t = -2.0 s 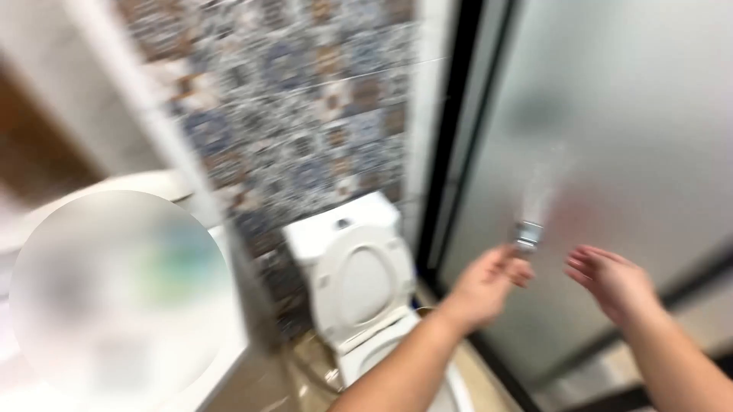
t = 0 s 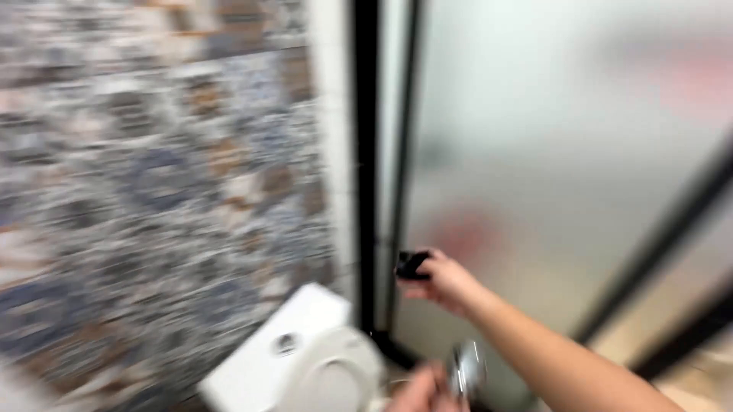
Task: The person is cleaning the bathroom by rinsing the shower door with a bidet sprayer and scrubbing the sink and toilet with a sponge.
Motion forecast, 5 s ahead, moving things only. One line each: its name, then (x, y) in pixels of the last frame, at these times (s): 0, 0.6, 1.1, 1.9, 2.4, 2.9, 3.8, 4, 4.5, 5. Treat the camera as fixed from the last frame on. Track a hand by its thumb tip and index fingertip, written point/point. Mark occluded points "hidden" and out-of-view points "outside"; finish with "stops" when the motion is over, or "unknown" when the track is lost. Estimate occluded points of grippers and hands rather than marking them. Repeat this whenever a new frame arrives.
chrome bidet sprayer: (464, 372) (723, 209) (707, 210) (590, 196) (464, 201) (405, 204) (412, 312) (460, 307) (482, 264) (521, 300)
left hand: (446, 373)/(460, 386) (714, 206)/(724, 223) (703, 221)/(708, 225) (585, 209)/(601, 213) (462, 213)/(477, 208) (403, 217)/(419, 212) (416, 327)/(429, 320) (453, 321)/(456, 313) (481, 276)/(494, 282) (517, 310)/(528, 314)
right hand: (417, 269)/(411, 255) (720, 141)/(701, 111) (693, 166)/(677, 141) (672, 200)/(667, 172) (563, 198)/(546, 176) (483, 214)/(459, 195) (443, 281)/(421, 263) (494, 260)/(469, 245) (536, 262)/(508, 247) (567, 310)/(538, 297)

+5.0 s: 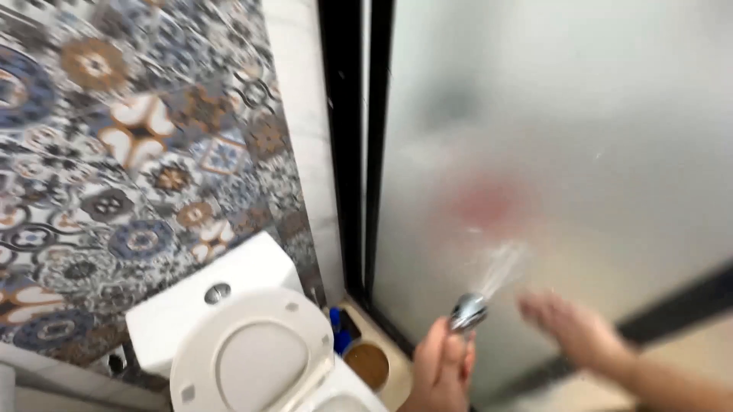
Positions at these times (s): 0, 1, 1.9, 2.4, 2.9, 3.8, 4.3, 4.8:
chrome bidet sprayer: (465, 317) (531, 303) outside (389, 326) (367, 298) (374, 326) (356, 330) (363, 329)
left hand: (451, 331)/(473, 335) (525, 318)/(530, 320) outside (385, 335)/(404, 328) (364, 305)/(375, 303) (370, 328)/(384, 329) (353, 335)/(365, 328) (359, 334)/(372, 329)
right hand: (549, 323)/(514, 302) (594, 346)/(566, 312) outside/(566, 395) (438, 301)/(432, 303) (389, 264)/(380, 254) (461, 355)/(450, 347) (415, 320)/(416, 316) (395, 295)/(384, 287)

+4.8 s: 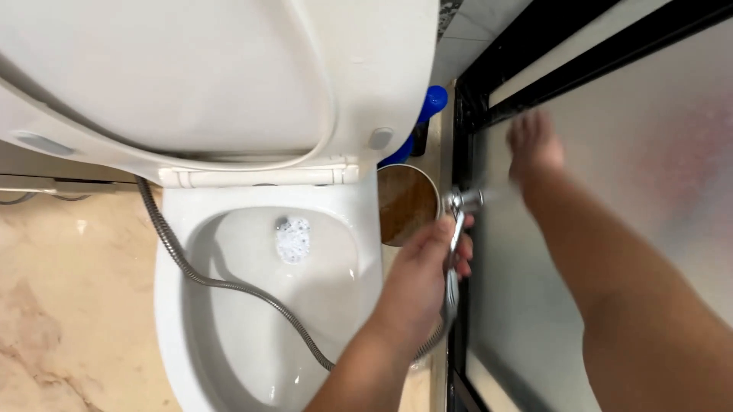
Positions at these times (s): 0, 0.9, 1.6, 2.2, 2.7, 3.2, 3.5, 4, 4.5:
chrome bidet sprayer: (458, 215) (447, 231) (527, 290) outside outside hidden hidden hidden hidden
black-framed frosted sliding shower door: (641, 195) (641, 195) (641, 195) outside outside hidden hidden hidden hidden
left hand: (443, 219)/(472, 227) (433, 235)/(459, 246) (504, 348)/(556, 307) outside unknown
right hand: (514, 171)/(508, 147) (481, 224)/(487, 209) (656, 33)/outside outside outside outside outside outside unknown

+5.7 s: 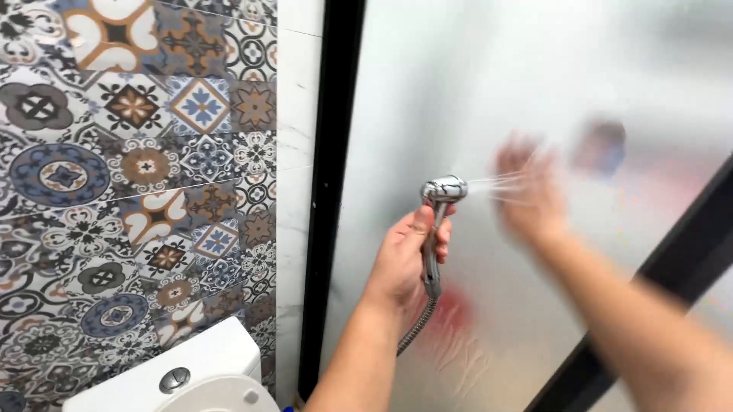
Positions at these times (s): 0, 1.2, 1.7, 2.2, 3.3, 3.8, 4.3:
chrome bidet sprayer: (439, 206) (303, 219) (318, 274) (361, 302) (345, 333) (324, 342) (302, 353)
left hand: (429, 211)/(455, 216) (297, 231)/(318, 223) (308, 286)/(327, 279) (352, 307)/(374, 305) (336, 343)/(356, 339) (318, 350)/(336, 345) (303, 358)/(313, 354)
right hand: (521, 182)/(516, 151) (355, 178)/(348, 154) (369, 217)/(357, 196) (398, 256)/(381, 242) (376, 283)/(365, 275) (355, 301)/(343, 295) (362, 326)/(347, 319)

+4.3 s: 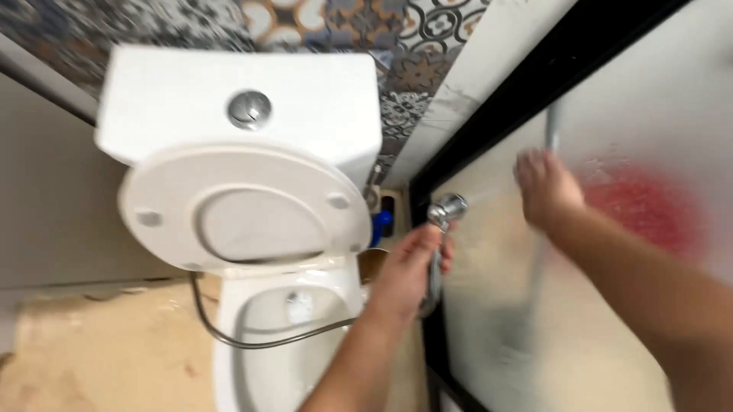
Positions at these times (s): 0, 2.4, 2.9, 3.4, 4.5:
chrome bidet sprayer: (442, 220) (414, 265) (423, 281) (419, 291) outside
left hand: (439, 231)/(456, 231) (408, 267)/(423, 273) (413, 281)/(425, 287) (415, 294)/(426, 300) outside
right hand: (541, 209)/(525, 182) (451, 284)/(446, 277) (451, 325)/(447, 314) (455, 341)/(449, 326) (458, 383)/(459, 382)

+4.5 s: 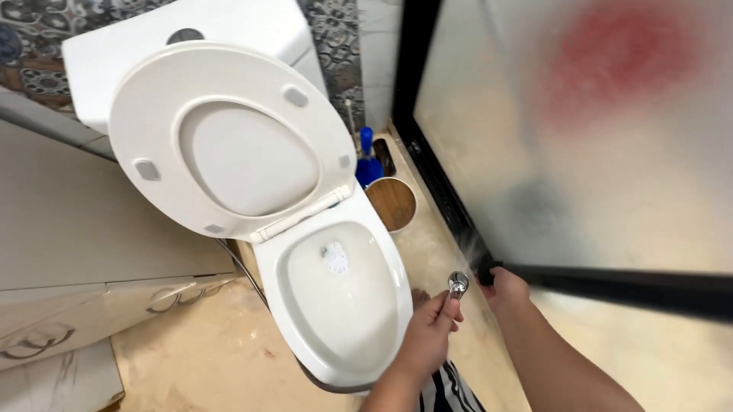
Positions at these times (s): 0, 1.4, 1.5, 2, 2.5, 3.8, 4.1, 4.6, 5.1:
chrome bidet sprayer: (456, 287) (478, 276) (475, 262) (457, 211) (451, 181) (530, 391) outside outside outside
black sponge: (488, 272) (512, 257) (509, 253) (483, 204) (467, 177) (537, 331) (556, 349) (601, 396) (613, 411)
left hand: (456, 304)/(463, 317) (479, 287)/(468, 275) (476, 274)/(465, 263) (457, 220)/(451, 217) (450, 189)/(445, 185) outside/(516, 393) outside outside outside
right hand: (492, 274)/(493, 273) (515, 251)/(517, 249) (515, 249)/(518, 248) (490, 200)/(492, 201) (472, 172)/(474, 173) (546, 329)/(547, 314) (567, 350)/(567, 333) (618, 404)/(610, 382) outside/(621, 398)

